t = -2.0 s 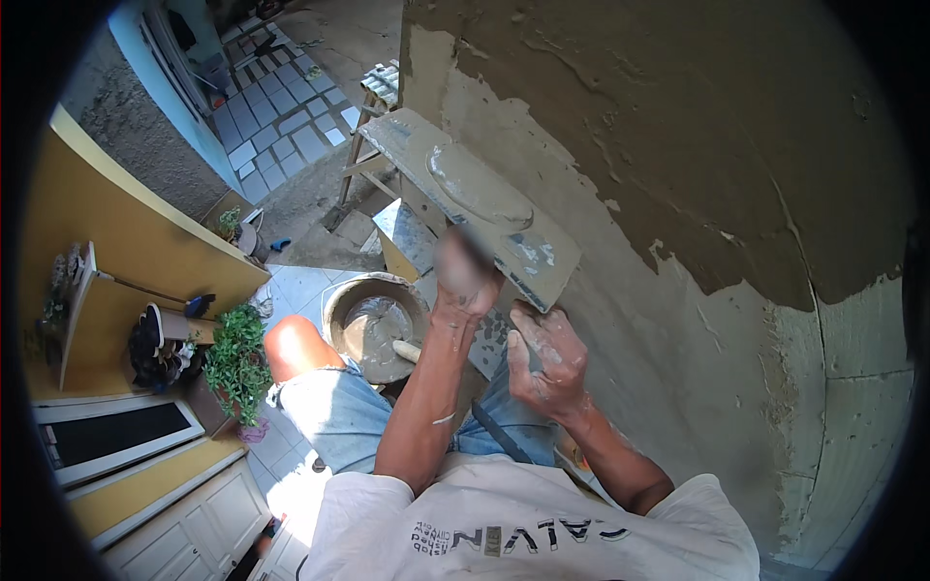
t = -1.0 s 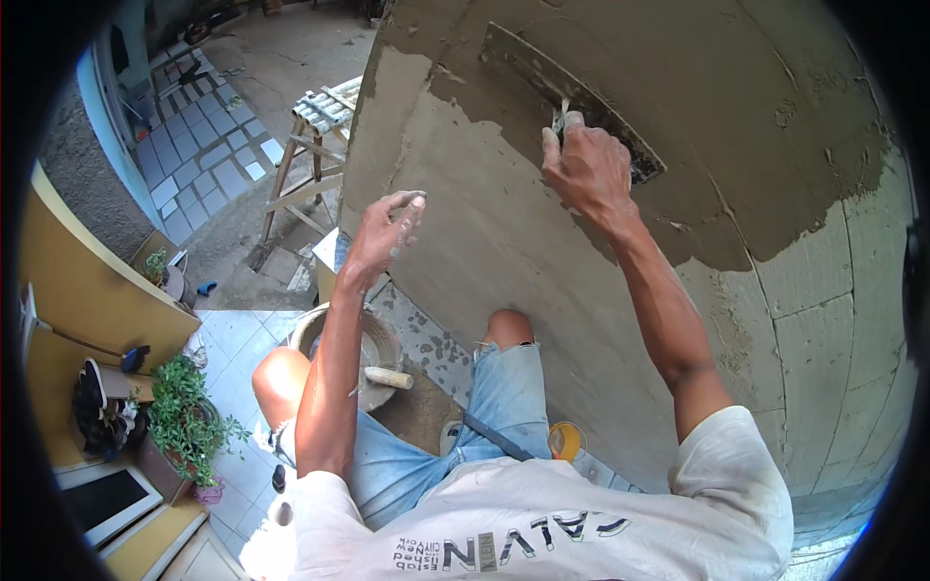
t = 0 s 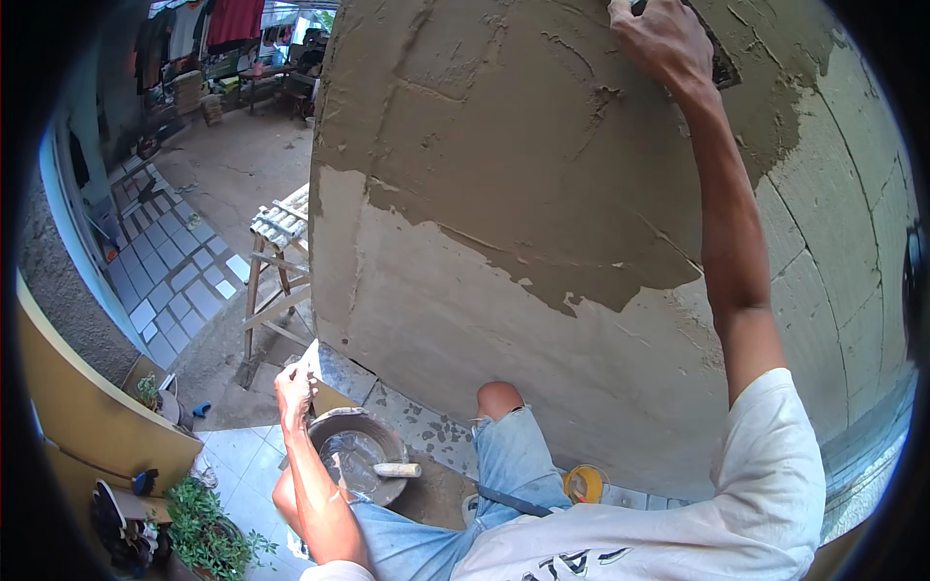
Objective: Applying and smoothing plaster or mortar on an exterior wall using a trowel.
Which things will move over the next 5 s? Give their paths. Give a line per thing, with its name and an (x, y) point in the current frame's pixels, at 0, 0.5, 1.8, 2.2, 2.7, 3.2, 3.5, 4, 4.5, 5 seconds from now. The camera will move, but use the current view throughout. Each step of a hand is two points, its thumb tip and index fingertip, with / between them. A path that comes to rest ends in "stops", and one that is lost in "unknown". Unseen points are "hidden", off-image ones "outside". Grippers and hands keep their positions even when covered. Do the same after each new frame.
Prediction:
large rectangular plastering trowel: (683, 20) (672, 50) (773, 65) (646, 67) (712, 46) (655, 154) (720, 62) (772, 64) (831, 92) (639, 102)
right hand: (615, 8)/(630, 27) (645, 52)/(659, 64) (743, 57)/(755, 76) (654, 87)/(679, 97) (737, 52)/(758, 76) (667, 165)/(692, 171) (725, 81)/(747, 102) (776, 69)/(786, 95) (831, 45)/(834, 72) (651, 115)/(680, 141)

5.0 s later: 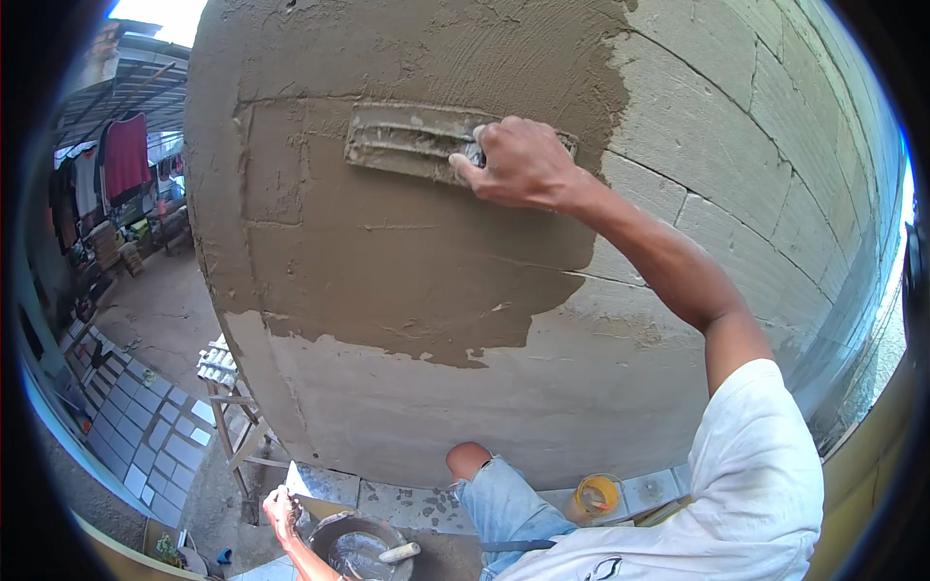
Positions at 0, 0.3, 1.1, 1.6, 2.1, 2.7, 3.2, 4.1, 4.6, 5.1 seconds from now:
large rectangular plastering trowel: (453, 147) (492, 98) (407, 381) (360, 332) (417, 321) (432, 297) (449, 322) (313, 513) (251, 507) (251, 528)
left hand: (280, 482)/(288, 487) (276, 475)/(287, 483) (274, 483)/(282, 486) (273, 481)/(282, 487) (272, 483)/(279, 487) (275, 484)/(281, 487) (273, 488)/(278, 491) (334, 514)/(354, 525) (242, 514)/(251, 513) (269, 550)/(261, 546)
right hand: (468, 155)/(509, 163) (505, 105)/(539, 114) (407, 384)/(431, 373) (363, 337)/(394, 335) (425, 351)/(452, 346) (432, 315)/(461, 321) (471, 350)/(497, 352) (356, 520)/(356, 506) (401, 535)/(398, 518) (390, 559)/(389, 553)

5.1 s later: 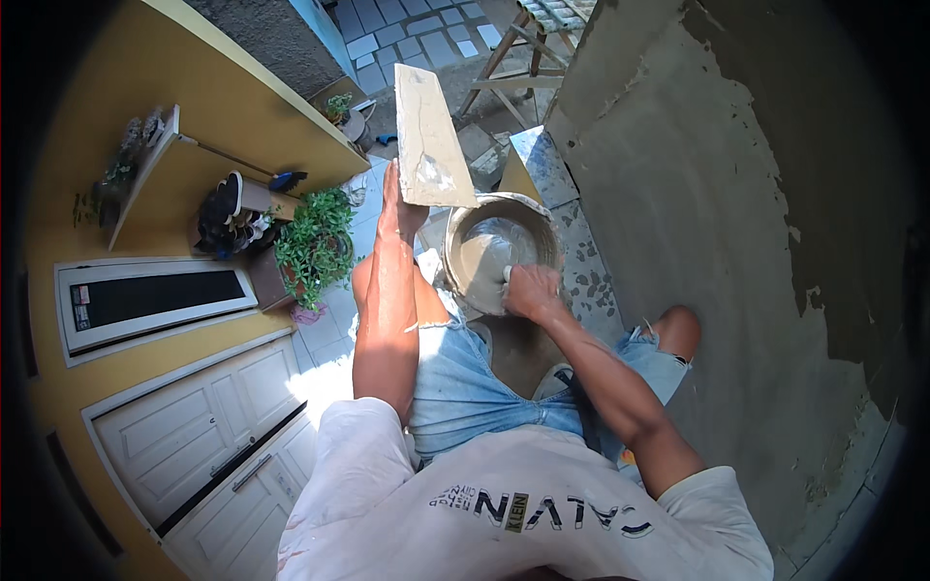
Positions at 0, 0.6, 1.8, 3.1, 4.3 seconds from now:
large rectangular plastering trowel: (432, 141) (419, 145) (495, 251) (476, 226) (770, 3)
small wooden-handled scooping trowel: (507, 279) (503, 275) (534, 284) (554, 299) hidden
left hand: (425, 173)/(422, 163) (408, 143)/(423, 148) (483, 255)/(502, 246) (468, 254)/(487, 239) (724, 30)/(729, 37)
right hand: (511, 286)/(517, 280) (514, 288)/(522, 281) (563, 313)/(542, 324) (549, 298)/(558, 301) (755, 54)/(766, 50)

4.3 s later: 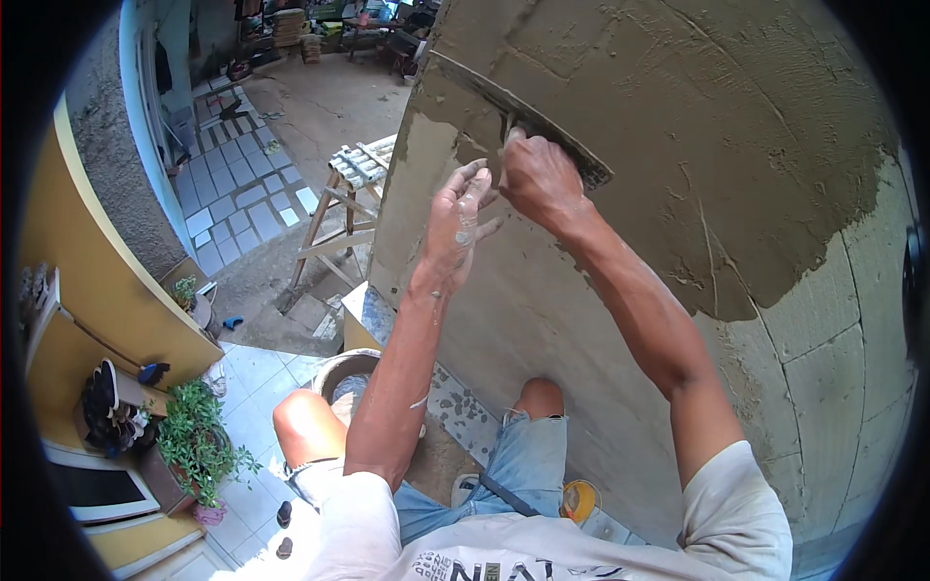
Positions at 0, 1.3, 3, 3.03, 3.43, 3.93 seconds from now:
large rectangular plastering trowel: (519, 116) (695, 18) outside outside (741, 0) outside
left hand: (479, 167)/(489, 164) (335, 291)/(341, 292) stops
right hand: (511, 166)/(521, 157) (666, 12)/(689, 43) outside outside (767, 14)/(781, 25) outside

